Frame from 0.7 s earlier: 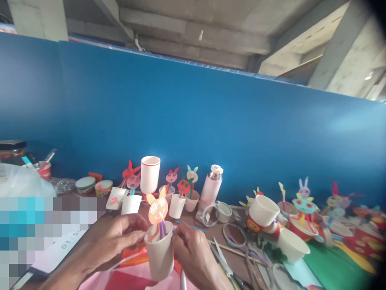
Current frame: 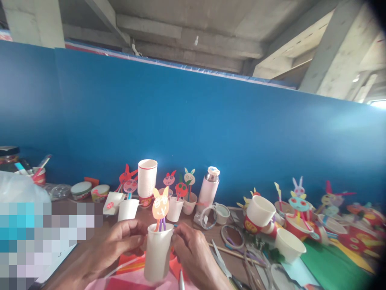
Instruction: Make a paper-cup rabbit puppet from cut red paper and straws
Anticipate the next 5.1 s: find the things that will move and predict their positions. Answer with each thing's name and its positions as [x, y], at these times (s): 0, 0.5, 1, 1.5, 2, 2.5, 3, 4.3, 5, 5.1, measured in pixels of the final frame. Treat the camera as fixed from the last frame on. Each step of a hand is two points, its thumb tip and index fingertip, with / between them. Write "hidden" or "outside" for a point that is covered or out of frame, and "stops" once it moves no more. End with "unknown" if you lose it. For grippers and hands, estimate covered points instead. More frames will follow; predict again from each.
white paper-cup puppet with red rabbit head and purple straws: [159, 241] [157, 241] [159, 241] [158, 247] [154, 245] [154, 245] [155, 241] [149, 261] [161, 276] [162, 276]
left hand: [149, 236]/[151, 236] [150, 231]/[155, 230] [155, 236]/[152, 240] [156, 241]/[158, 239] [149, 238]/[151, 237] [149, 237]/[151, 236] [149, 237]/[156, 225] [157, 233]/[158, 237] [171, 258]/[165, 259] [171, 257]/[165, 257]
right hand: [178, 234]/[175, 247] [177, 241]/[171, 248] [180, 247]/[171, 250] [174, 240]/[172, 251] [172, 242]/[167, 252] [171, 242]/[169, 251] [170, 242]/[171, 250] [172, 232]/[175, 247] [168, 234]/[168, 243] [166, 240]/[169, 246]

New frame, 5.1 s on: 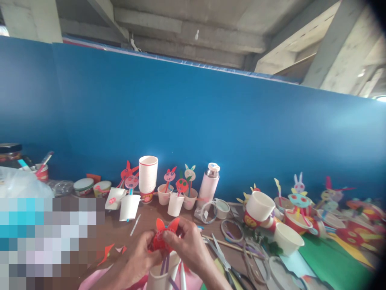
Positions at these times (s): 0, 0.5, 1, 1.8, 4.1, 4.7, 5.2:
white paper-cup puppet with red rabbit head and purple straws: [163, 267] [162, 269] [162, 267] [163, 262] [165, 226] [160, 225] [159, 224]
left hand: [172, 249]/[166, 249] [173, 254]/[170, 252] [174, 252]/[170, 246] [168, 239]/[169, 233] [175, 246]/[173, 220] [168, 237]/[164, 222] [169, 236]/[168, 220]
right hand: [167, 233]/[169, 238] [169, 233]/[170, 239] [169, 238]/[169, 241] [171, 228]/[170, 230] [168, 238]/[177, 204] [171, 231]/[174, 242] [178, 229]/[174, 239]

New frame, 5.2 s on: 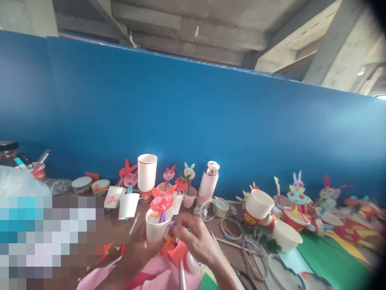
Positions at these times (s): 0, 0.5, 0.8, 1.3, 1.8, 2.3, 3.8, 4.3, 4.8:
white paper-cup puppet with red rabbit head and purple straws: [158, 223] [160, 222] [160, 222] [156, 216] [158, 218] [169, 216] [164, 223] [153, 234] [153, 236]
left hand: [168, 235]/[167, 219] [171, 233]/[166, 217] [168, 234]/[163, 216] [164, 227]/[159, 209] [168, 232]/[160, 211] [156, 219]/[162, 209] [151, 216]/[151, 216] stops
right hand: [177, 227]/[173, 237] [177, 224]/[175, 237] [176, 224]/[175, 236] [179, 215]/[179, 219] [161, 234]/[166, 209] [172, 221]/[169, 207] [170, 228]/[164, 212] [157, 246]/[154, 225] [154, 250]/[154, 225]

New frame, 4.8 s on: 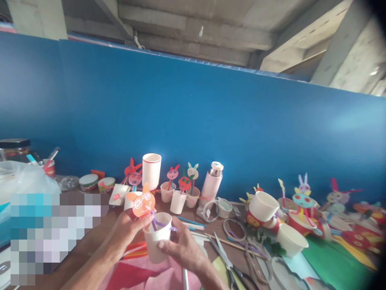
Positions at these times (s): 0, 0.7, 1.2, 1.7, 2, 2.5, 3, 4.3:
white paper-cup puppet with red rabbit head and purple straws: [157, 233] [162, 224] [157, 228] [158, 230] [158, 231] [159, 232] [159, 239] [161, 225]
left hand: [156, 213]/[155, 212] [154, 210]/[161, 206] [157, 213]/[159, 216] [155, 208]/[155, 207] [154, 210]/[155, 211] [155, 212]/[156, 210] [159, 214]/[159, 219] [164, 230]/[161, 202]
right hand: [159, 246]/[159, 223] [164, 237]/[163, 214] [158, 243]/[161, 217] [158, 242]/[159, 218] [154, 247]/[158, 221] [155, 249]/[158, 224] [154, 257]/[151, 234] [155, 247]/[161, 219]

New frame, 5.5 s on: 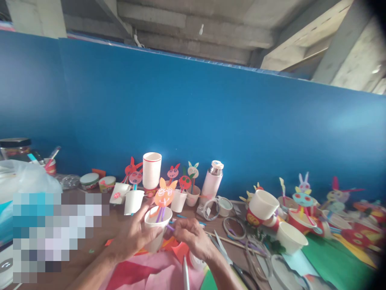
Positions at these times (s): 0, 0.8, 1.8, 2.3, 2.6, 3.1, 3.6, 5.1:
white paper-cup puppet with red rabbit head and purple straws: [157, 221] [164, 221] [165, 226] [163, 230] [164, 230] [166, 229] [167, 224] [162, 227]

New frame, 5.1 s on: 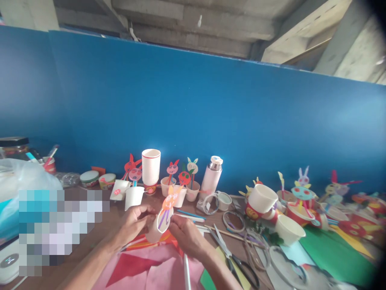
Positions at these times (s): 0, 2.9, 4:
white paper-cup puppet with red rabbit head and purple straws: [162, 222] [163, 207] [166, 218]
left hand: [160, 213]/[158, 216] [159, 217]/[166, 211] [157, 218]/[168, 207]
right hand: [173, 224]/[171, 235] [175, 216]/[171, 227] [185, 206]/[177, 199]

